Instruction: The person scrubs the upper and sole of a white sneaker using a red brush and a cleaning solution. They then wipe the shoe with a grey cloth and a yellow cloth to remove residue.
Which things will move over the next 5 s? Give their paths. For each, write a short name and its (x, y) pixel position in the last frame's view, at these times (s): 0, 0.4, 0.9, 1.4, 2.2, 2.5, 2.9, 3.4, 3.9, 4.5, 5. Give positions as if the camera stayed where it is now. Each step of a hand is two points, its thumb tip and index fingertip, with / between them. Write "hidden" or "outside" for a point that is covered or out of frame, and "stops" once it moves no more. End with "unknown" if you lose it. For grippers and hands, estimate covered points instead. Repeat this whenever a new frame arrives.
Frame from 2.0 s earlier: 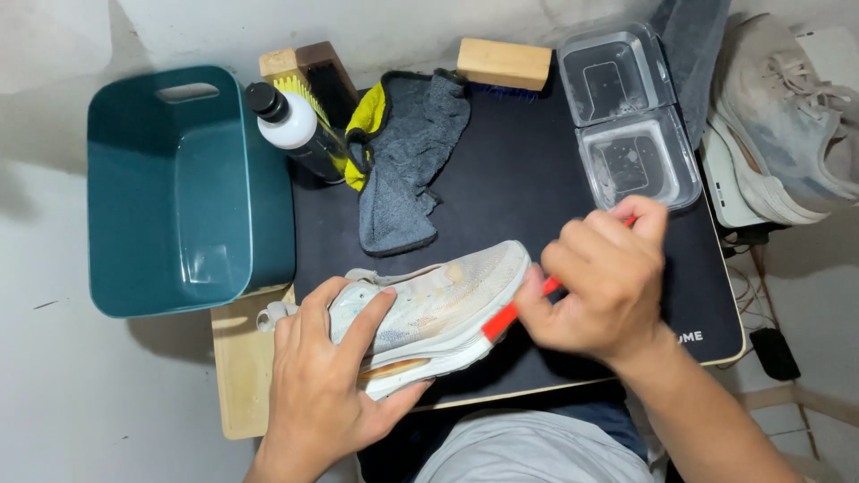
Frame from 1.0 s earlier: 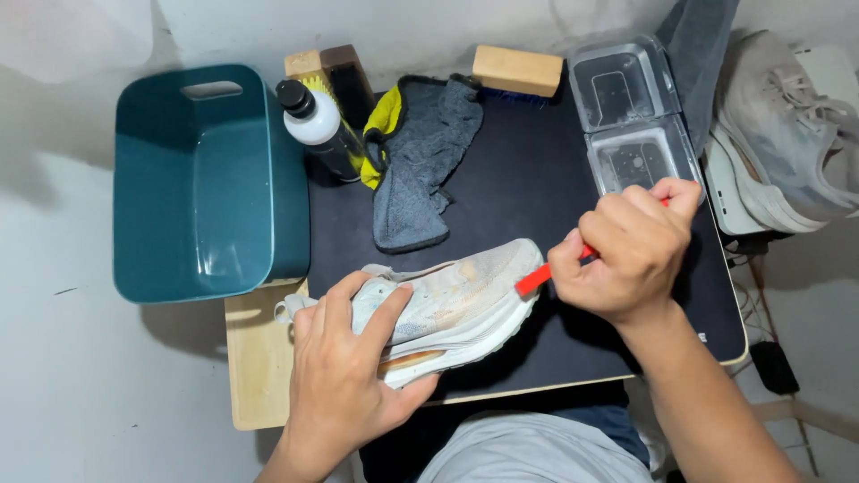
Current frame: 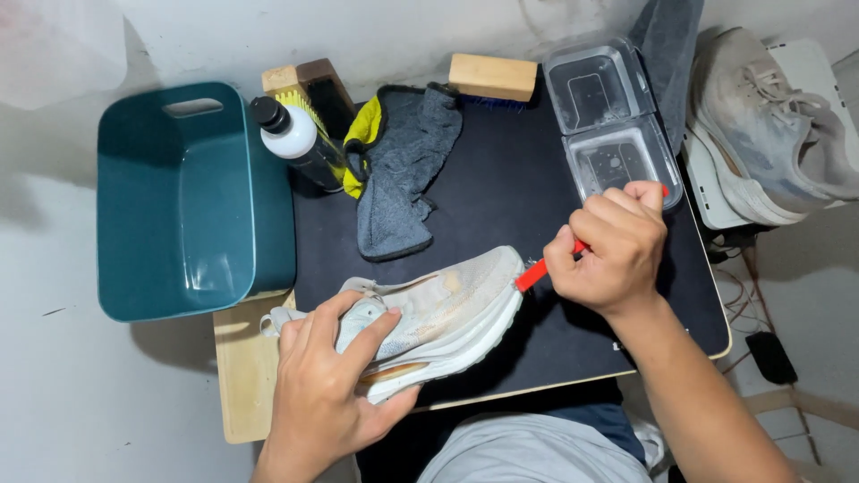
white unlaced sneaker: (413, 322) (428, 342) (429, 339) (431, 343) (430, 338) (430, 334) (428, 336) (428, 337) (425, 330) (418, 332) (420, 337)
red long-handled brush: (577, 248) (607, 303) (625, 274) (590, 322) (617, 282) (602, 294) (614, 275) (583, 325) (570, 326) (573, 317) (523, 352)
left hand: (418, 383)/(394, 315) (412, 400)/(410, 330) (413, 399)/(413, 326) (415, 396)/(413, 326) (413, 394)/(411, 320) (414, 393)/(412, 317) (412, 392)/(411, 316) (410, 391)/(410, 317) (410, 386)/(405, 308) (406, 389)/(402, 312) (409, 394)/(404, 318)
right hand: (575, 229)/(596, 257) (587, 282)/(610, 315) (605, 255)/(627, 286) (561, 297)/(584, 326) (596, 265)/(615, 299) (576, 272)/(599, 306) (597, 257)/(621, 290) (563, 300)/(587, 332) (570, 293)/(592, 334) (585, 275)/(604, 317) (540, 295)/(561, 331)

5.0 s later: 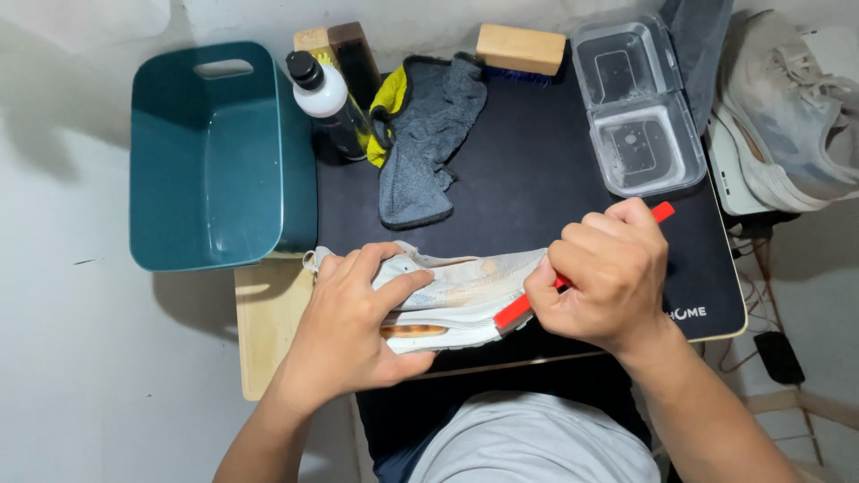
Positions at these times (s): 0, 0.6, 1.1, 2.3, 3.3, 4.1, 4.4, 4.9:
white unlaced sneaker: (443, 295) (445, 301) (445, 302) (427, 311) (414, 293) (413, 279) stops
red long-handled brush: (561, 282) (622, 255) (613, 250) (565, 216) stops
grey and yellow cloth: (424, 137) (424, 137) (424, 137) (416, 142) (498, 226) (503, 245) (498, 262) (504, 238)
left hand: (430, 350)/(429, 276) (429, 352)/(429, 278) (430, 355)/(427, 277) (429, 360)/(397, 310) (433, 333)/(394, 273) (428, 330)/(389, 268) (427, 324)/(394, 262) (422, 328)/(393, 258)
right hand: (566, 255)/(586, 288) (621, 230)/(644, 270) (626, 267)/(604, 221) (459, 79)/(466, 61) (508, 230)/(499, 216) (500, 275)/(501, 262) (472, 314)/(469, 307) (503, 266)/(504, 253)

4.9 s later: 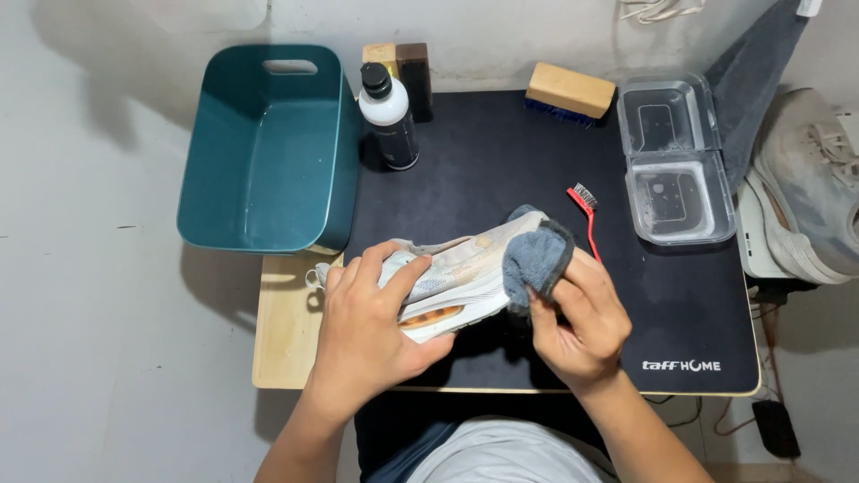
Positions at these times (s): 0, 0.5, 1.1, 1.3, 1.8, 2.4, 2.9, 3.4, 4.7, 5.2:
white unlaced sneaker: (440, 282) (443, 273) (436, 268) (439, 271) (419, 279) (430, 301) (432, 309) (432, 308) (429, 301) (434, 300)
grey and yellow cloth: (537, 260) (507, 305) (515, 294) (526, 289) (523, 303) (496, 311) (483, 329) (481, 323) (468, 315) (479, 334)
left hand: (445, 335)/(428, 263) (443, 312)/(422, 255) (421, 326)/(422, 249) (442, 326)/(415, 236) (396, 338)/(340, 258) (411, 361)/(359, 296) (420, 376)/(365, 311) (422, 371)/(362, 300) (424, 359)/(354, 287) (426, 358)/(353, 284)
right hand: (537, 287)/(539, 275) (453, 409)/(433, 381) (456, 369)/(452, 355) (476, 348)/(468, 338) (531, 324)/(534, 317) (416, 366)/(427, 354) (422, 388)/(425, 369) (433, 379)/(435, 358) (461, 352)/(465, 327) (492, 382)/(479, 375)

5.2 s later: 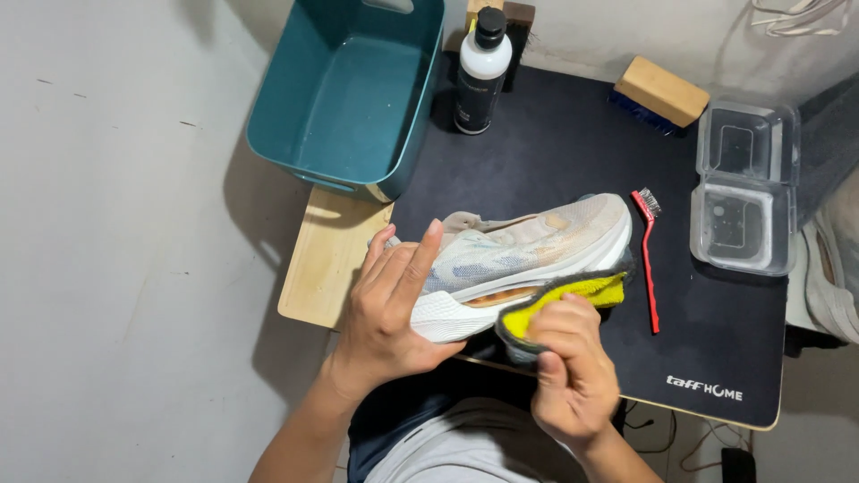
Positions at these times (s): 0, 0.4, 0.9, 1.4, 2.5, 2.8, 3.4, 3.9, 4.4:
white unlaced sneaker: (507, 263) (515, 252) (539, 248) (536, 247) (556, 250) (549, 252) (543, 248) (529, 244) (537, 249)
grey and yellow cloth: (561, 303) (636, 323) (609, 301) (610, 279) (620, 284) (607, 283) (610, 278) (602, 291) (613, 266)
left hand: (479, 321)/(434, 228) (488, 319)/(436, 256) (536, 319)/(477, 264) (537, 321)/(462, 254) (549, 331)/(494, 271) (542, 331)/(485, 268) (532, 322)/(476, 255) (526, 322)/(457, 243) (531, 323)/(480, 268)
right hand: (548, 356)/(529, 348) (733, 333)/(706, 319) (678, 318)/(654, 304) (593, 343)/(609, 311) (560, 322)/(561, 306) (578, 300)/(580, 288) (547, 313)/(539, 303) (655, 323)/(637, 308) (548, 285)/(566, 264)

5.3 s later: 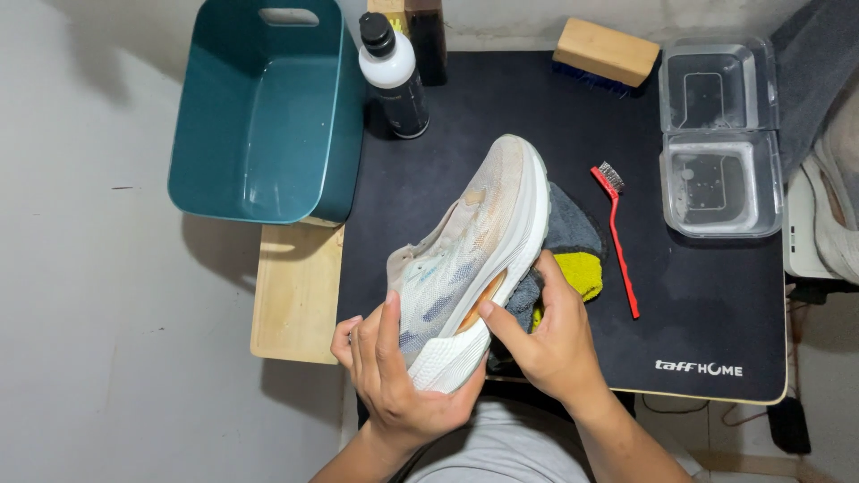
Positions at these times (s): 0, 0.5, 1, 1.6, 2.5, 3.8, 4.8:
white unlaced sneaker: (470, 262) (464, 273) (465, 291) (486, 277) (485, 303) (469, 294) (429, 323)
grey and yellow cloth: (569, 258) (569, 258) (523, 315) (551, 325) (593, 388) (560, 338) (562, 351)
left hand: (477, 343)/(390, 300) (474, 384)/(378, 304) (399, 438)/(399, 305) (468, 356)/(445, 280) (477, 371)/(470, 327) (477, 398)/(457, 371) (406, 433)/(372, 394)
right hand: (484, 299)/(501, 252) (481, 303)/(494, 262) (470, 415)/(472, 401) (493, 417)/(491, 383) (525, 418)/(561, 422) (561, 395)/(556, 355) (617, 334)/(613, 312)

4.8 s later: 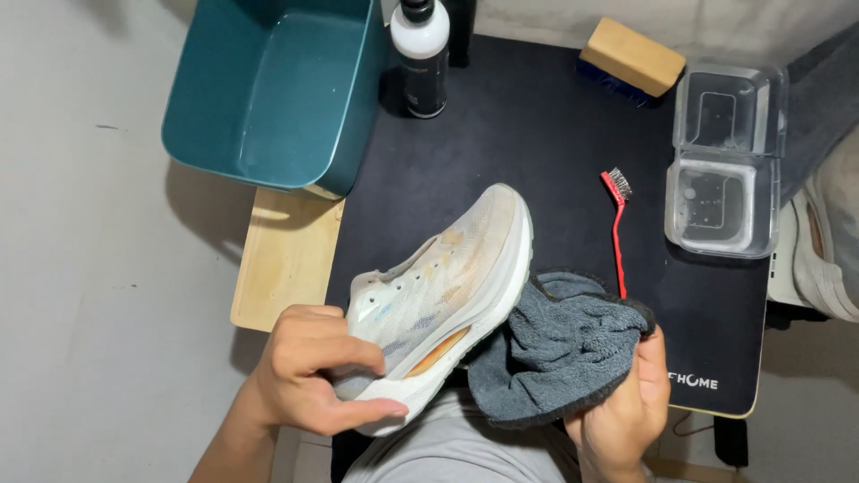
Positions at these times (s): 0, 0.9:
white unlaced sneaker: (440, 306) (492, 319)
grey and yellow cloth: (557, 349) (638, 336)
left hand: (408, 416)/(374, 373) (446, 430)/(397, 390)
right hand: (620, 336)/(619, 315) (605, 331)/(600, 244)

